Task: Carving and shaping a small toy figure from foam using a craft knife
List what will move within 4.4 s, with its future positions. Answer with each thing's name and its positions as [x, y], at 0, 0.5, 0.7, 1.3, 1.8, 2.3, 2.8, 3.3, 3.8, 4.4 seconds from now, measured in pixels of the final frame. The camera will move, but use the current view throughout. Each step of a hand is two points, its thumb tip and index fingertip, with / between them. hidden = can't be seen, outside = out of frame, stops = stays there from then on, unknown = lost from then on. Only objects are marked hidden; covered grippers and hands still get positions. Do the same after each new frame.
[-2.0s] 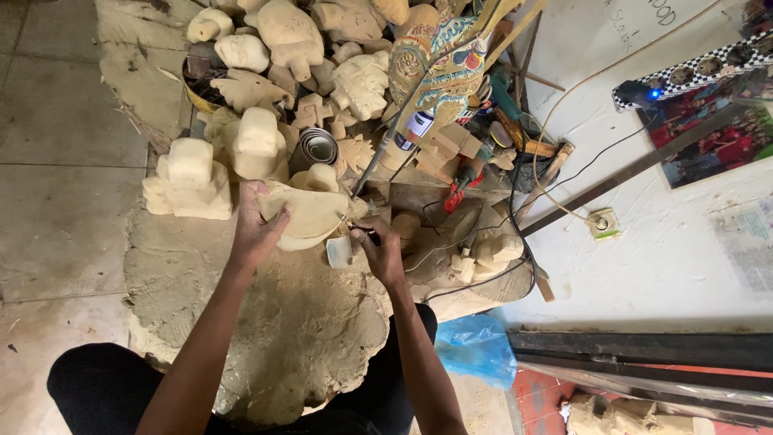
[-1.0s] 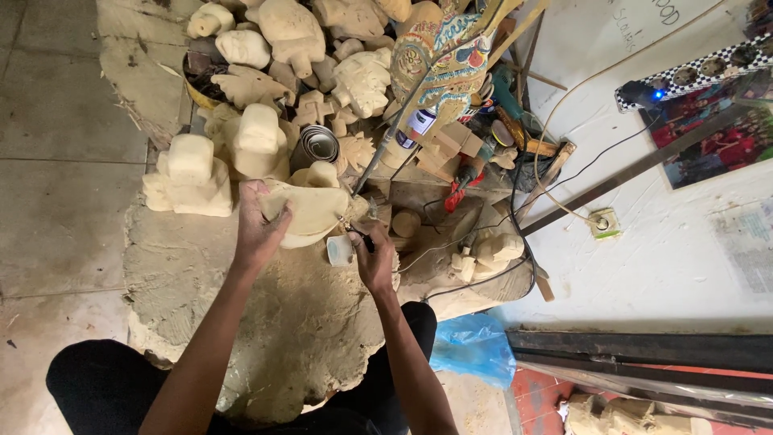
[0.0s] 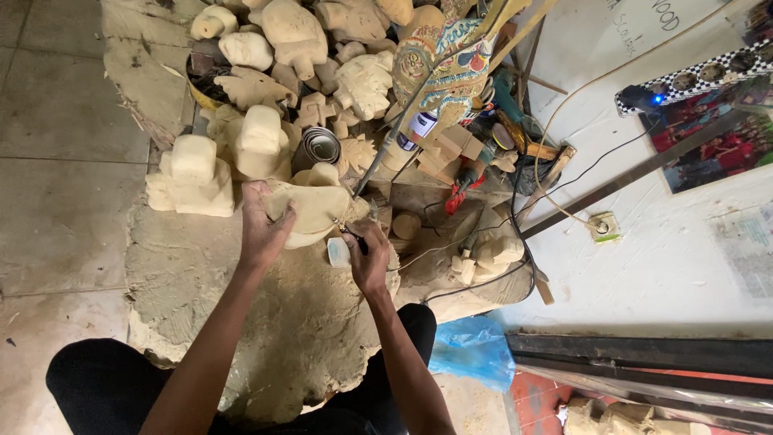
left hand: [291, 203]/[269, 191] [288, 202]/[266, 190] [289, 203]/[268, 192] [292, 202]/[270, 192] [294, 201]/[271, 191] [296, 204]/[272, 196] [301, 213]/[275, 207] [311, 242]/[284, 222] [314, 245]/[275, 233] [314, 244]/[274, 232]
right hand: [343, 232]/[346, 225] [343, 234]/[347, 228] [343, 234]/[347, 227] [342, 235]/[344, 229] [340, 235]/[344, 229] [339, 239]/[344, 234] [340, 241]/[345, 239] [350, 241]/[355, 237] [343, 246]/[343, 246] [344, 250]/[342, 247]

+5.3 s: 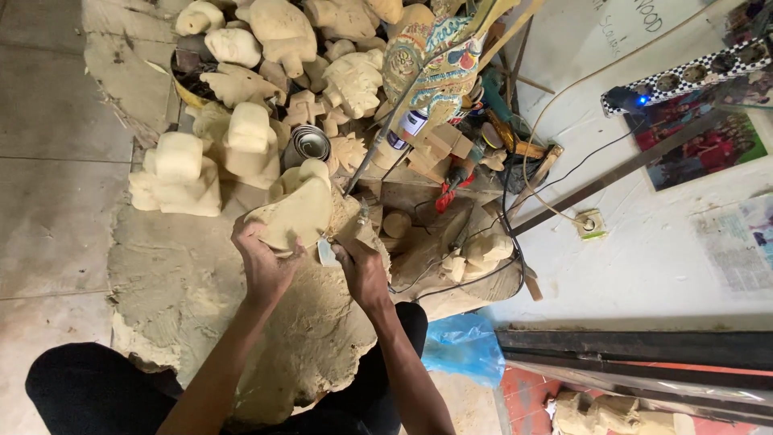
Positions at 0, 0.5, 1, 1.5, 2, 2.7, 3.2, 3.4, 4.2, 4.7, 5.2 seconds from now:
small black-handled carving tool: [342, 248] [344, 243] [347, 238] [349, 236] [344, 241] [337, 249] [348, 240] [350, 235] [341, 232] stops
left hand: [304, 240]/[263, 228] [296, 242]/[257, 226] [298, 245]/[262, 225] [298, 242]/[261, 224] [301, 244]/[263, 224] [293, 245]/[258, 225] [298, 245]/[243, 205] [298, 238]/[245, 189] [292, 239]/[246, 201] [294, 238]/[252, 196] [299, 240]/[262, 189]
right hand: [336, 248]/[335, 253] [337, 241]/[339, 251] [337, 237]/[337, 253] [346, 232]/[341, 243] [331, 234]/[331, 253] [328, 245]/[325, 254] [339, 238]/[342, 225] [341, 233]/[345, 223] [331, 226]/[336, 222] stops

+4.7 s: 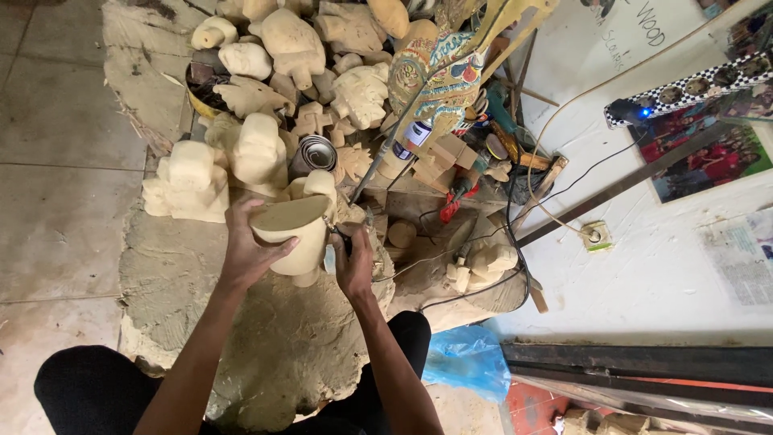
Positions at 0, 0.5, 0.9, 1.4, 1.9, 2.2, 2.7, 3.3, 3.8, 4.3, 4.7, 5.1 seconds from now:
left hand: [301, 244]/[261, 202] [305, 246]/[271, 195] stops
right hand: [334, 233]/[339, 229] [335, 230]/[339, 226] [331, 233]/[336, 226] [332, 238]/[336, 233] [333, 235]/[337, 230] [337, 231]/[340, 226] [342, 216]/[344, 212] [342, 223]/[344, 219] [335, 239]/[338, 235] [342, 222]/[345, 217] [335, 230]/[337, 223] [335, 228]/[339, 221]

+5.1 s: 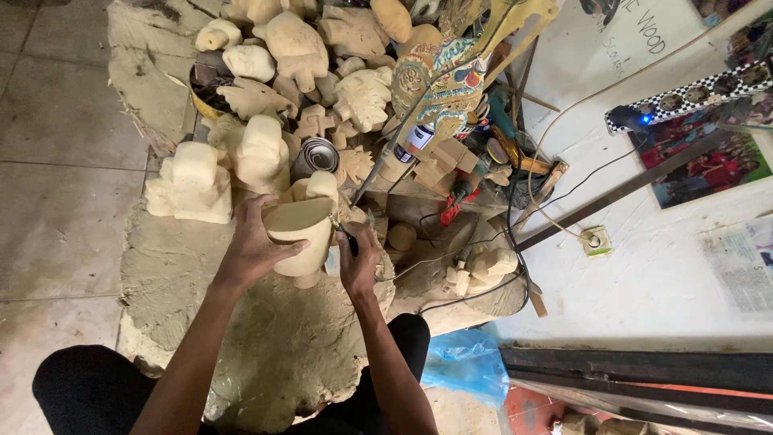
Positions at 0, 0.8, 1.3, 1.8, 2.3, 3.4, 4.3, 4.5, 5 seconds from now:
small black-handled carving tool: [349, 239] [336, 253] [343, 256] [347, 254] [352, 241] [353, 246] [351, 241] [345, 250] [348, 248]
right hand: [338, 230]/[341, 223] [326, 246]/[328, 238] [333, 249]/[334, 246] [338, 250]/[340, 244] [343, 233]/[346, 229] [341, 237]/[343, 232] [339, 232]/[342, 226] [332, 244]/[334, 238] [337, 242]/[338, 237]

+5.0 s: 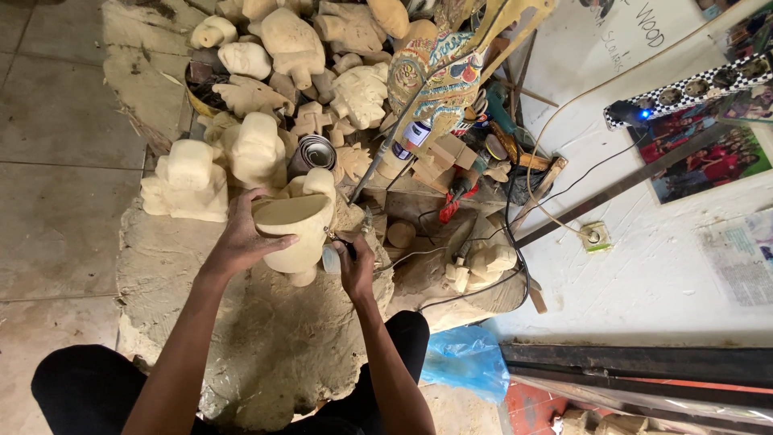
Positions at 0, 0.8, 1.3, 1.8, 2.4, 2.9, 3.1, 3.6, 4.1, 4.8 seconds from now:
small black-handled carving tool: [345, 245] [352, 237] [344, 252] [341, 255] [342, 258] [345, 254] [339, 259] [340, 261] [335, 265] [344, 258]
right hand: [335, 240]/[336, 234] [341, 230]/[342, 225] [330, 247]/[331, 240] [327, 251]/[330, 244] [327, 254]/[328, 248] [331, 250]/[334, 246] [324, 256]/[326, 248] [325, 257]/[326, 249] [321, 263]/[325, 253] [328, 253]/[330, 245]

